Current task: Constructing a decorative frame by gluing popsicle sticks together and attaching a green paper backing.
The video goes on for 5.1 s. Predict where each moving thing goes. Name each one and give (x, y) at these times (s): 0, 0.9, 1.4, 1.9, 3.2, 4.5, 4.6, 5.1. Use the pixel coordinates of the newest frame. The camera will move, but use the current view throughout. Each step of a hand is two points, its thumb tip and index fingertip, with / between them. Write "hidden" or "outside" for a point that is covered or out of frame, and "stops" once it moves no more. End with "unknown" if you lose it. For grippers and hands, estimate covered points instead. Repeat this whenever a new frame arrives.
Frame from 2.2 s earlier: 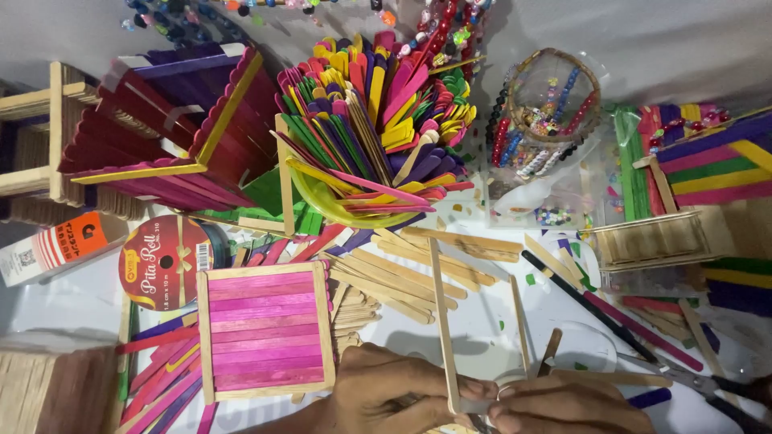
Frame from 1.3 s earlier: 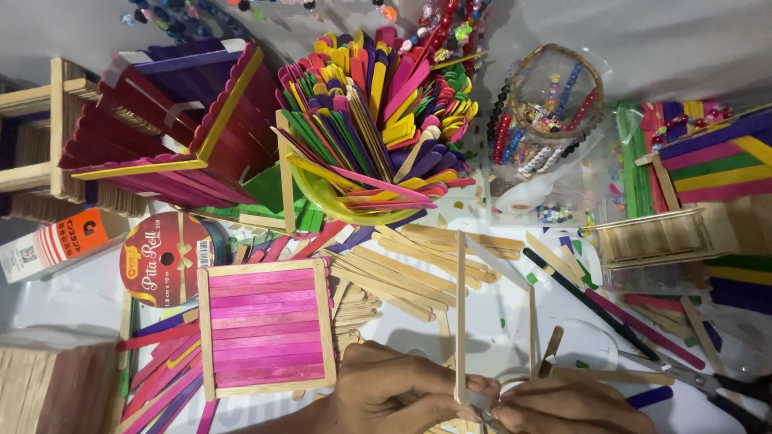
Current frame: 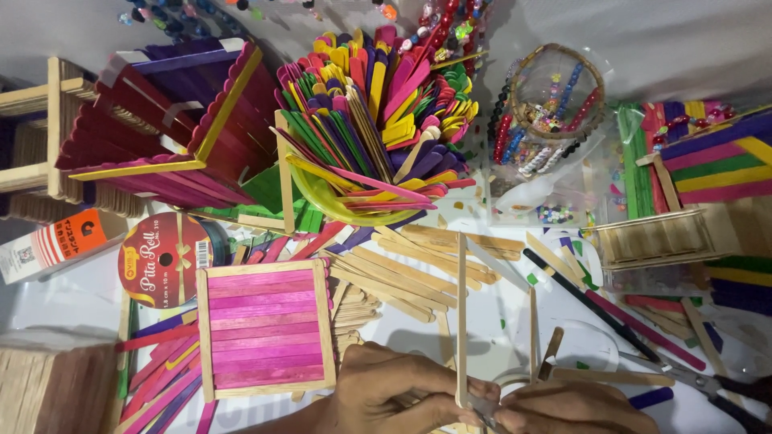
square popsicle stick frame: (496, 333) (496, 335) (510, 341) (542, 375) (545, 370) (525, 387) (524, 386) (516, 363)
cream utility knife: (487, 410) (499, 420) (565, 420) (568, 412) (558, 401) (555, 433) outside hidden
white tape backing strip: (497, 265) (505, 271) (524, 278) (607, 319) (615, 317) hidden hidden (543, 304)
left hand: (476, 406)/(484, 380) (477, 410)/(477, 382) (482, 416)/(490, 401) (483, 394)/(487, 384) (478, 391)/(468, 369) (490, 419)/(487, 391) (485, 414)/(480, 389) (482, 409)/(474, 383)
right hand: outside/(500, 415) outside/(511, 402) outside/(482, 398) (518, 396)/(488, 392) (489, 383)/(489, 388) (495, 420)/(492, 395) (515, 417)/(497, 401) (502, 425)/(489, 394)

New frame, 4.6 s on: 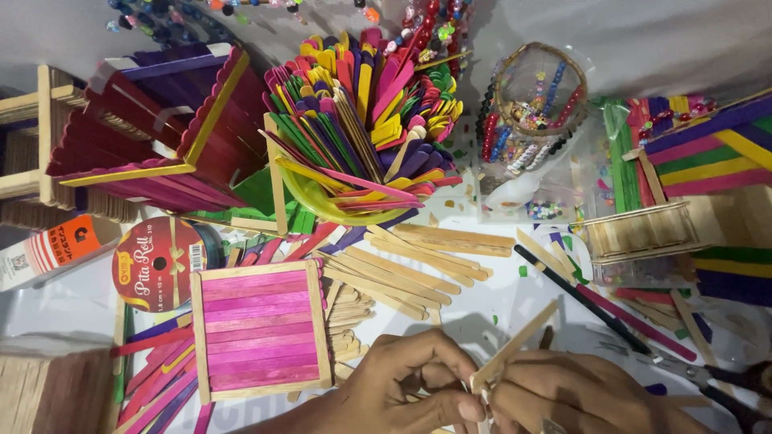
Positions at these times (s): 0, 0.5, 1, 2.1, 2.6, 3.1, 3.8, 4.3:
square popsicle stick frame: (516, 380) (508, 357) (512, 359) (539, 374) (528, 320) (432, 239) (513, 398) (484, 430)
white tape backing strip: hidden (533, 299) (546, 303) (625, 324) (629, 277) (543, 165) outside hidden
white tape backing strip: hidden (481, 417) hidden hidden (485, 410) (526, 375) (564, 341) hidden
left hand: (478, 408)/(473, 384) (475, 403)/(467, 378) (478, 411)/(472, 387) (464, 384)/(453, 369) (401, 329)/(384, 333) (278, 273)/(275, 269) (402, 301)/(406, 270) (458, 354)/(465, 333)
right hand: (507, 410)/(490, 395) (495, 418)/(482, 389) (485, 432)/(473, 399) (485, 399)/(471, 379) (601, 413)/(547, 394) unknown

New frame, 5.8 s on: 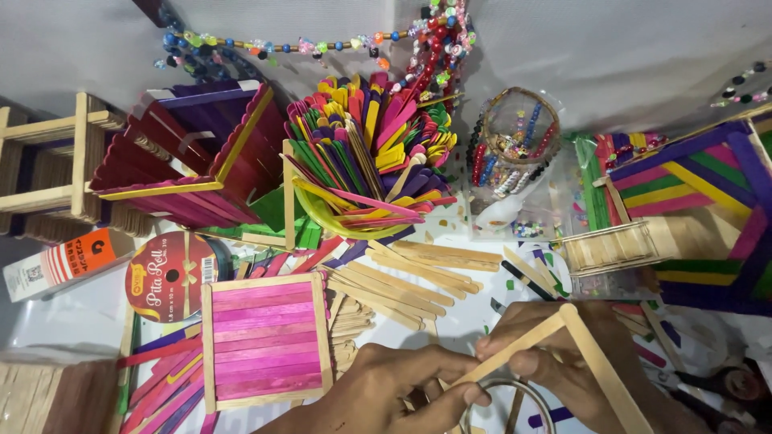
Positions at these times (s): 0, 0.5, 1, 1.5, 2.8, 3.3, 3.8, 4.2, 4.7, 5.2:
square popsicle stick frame: (549, 395) (548, 398) (548, 399) (543, 395) (518, 269) (497, 356) (449, 385) (442, 368) (445, 390) (442, 412)
cream utility knife: hidden hidden hidden (554, 354) (554, 354) (554, 354) (554, 354) (557, 347) (662, 387) (623, 377)
white tape backing strip: hidden hidden hidden hidden (610, 268) (595, 311) (468, 324) (469, 316) (473, 338) (479, 398)
left hand: (474, 392)/(486, 374) (477, 395)/(486, 393) (475, 396)/(486, 396) (475, 395)/(480, 393) (434, 371)/(431, 353) (428, 359)/(467, 305) (426, 329)/(450, 311) (408, 299)/(453, 291) (424, 326)/(461, 301) (441, 359)/(475, 365)
right hand: (512, 355)/(485, 345) (578, 358)/(506, 360) (534, 344)/(485, 315) (564, 323)/(517, 289) (575, 295)/(548, 286) (579, 342)/(537, 350) (574, 336)/(553, 300) (553, 358)/(529, 316) (657, 365)/(646, 377) (591, 359)/(537, 328)

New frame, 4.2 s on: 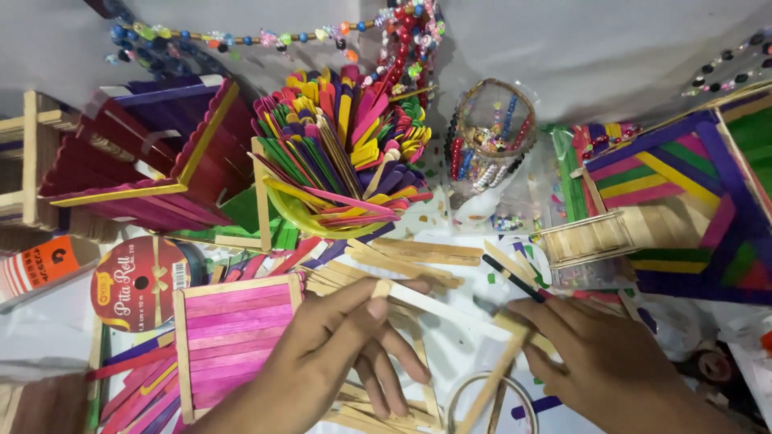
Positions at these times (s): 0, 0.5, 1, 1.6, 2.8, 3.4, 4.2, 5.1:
square popsicle stick frame: (422, 368) (425, 390) (423, 413) (408, 397) stops
cream utility knife: (537, 341) (640, 375) (590, 388) (532, 347) (526, 341) (527, 341) (515, 344) (515, 344)
white tape backing strip: (449, 313) (453, 336) (460, 397) (454, 389) stops
left hand: (386, 300)/(433, 289) (403, 326)/(442, 299) (421, 358)/(456, 363) (436, 356)/(432, 367) (441, 357)/(438, 374) (443, 358)/(438, 376) (443, 360)/(438, 378) (442, 366)/(443, 381)
right hand: (536, 350)/(512, 309) (636, 351)/(625, 364) (569, 353)/(517, 323) (485, 365)/(478, 350) (482, 358)/(477, 350) (480, 359)/(478, 350) (482, 363)/(474, 355) (478, 368)/(476, 358)

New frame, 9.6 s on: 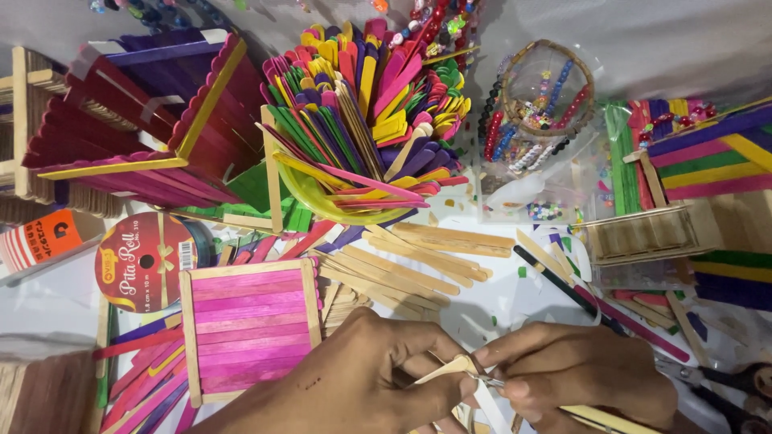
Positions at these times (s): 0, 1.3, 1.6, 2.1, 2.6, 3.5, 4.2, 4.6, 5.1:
square popsicle stick frame: (449, 412) (451, 409) (440, 394) (424, 424) outside (416, 380) (418, 373) (432, 374) (449, 341)
cream utility knife: (591, 416) (534, 393) (585, 394) (637, 395) (619, 377) hidden outside stops
green popsicle stick: hidden hidden hidden hidden hidden hidden (487, 343) (451, 338) (436, 329)
white tape backing strip: (492, 410) (467, 385) (528, 421) hidden hidden hidden hidden hidden hidden
left hand: (472, 382)/(461, 394) (471, 352)/(466, 383) (440, 313)/(449, 332) (427, 349)/(428, 378) (420, 375)/(404, 392) (392, 317)/(431, 272) (398, 308)/(435, 292) (409, 288)/(453, 290) (359, 253)/(418, 251)
right hand: (518, 396)/(511, 390) (478, 400)/(495, 396) (526, 331)/(528, 320) outside/(592, 364) outside/(585, 316) (312, 127)/(281, 108) (590, 317)/(605, 279) (528, 329)/(532, 331) (510, 329)/(508, 324)

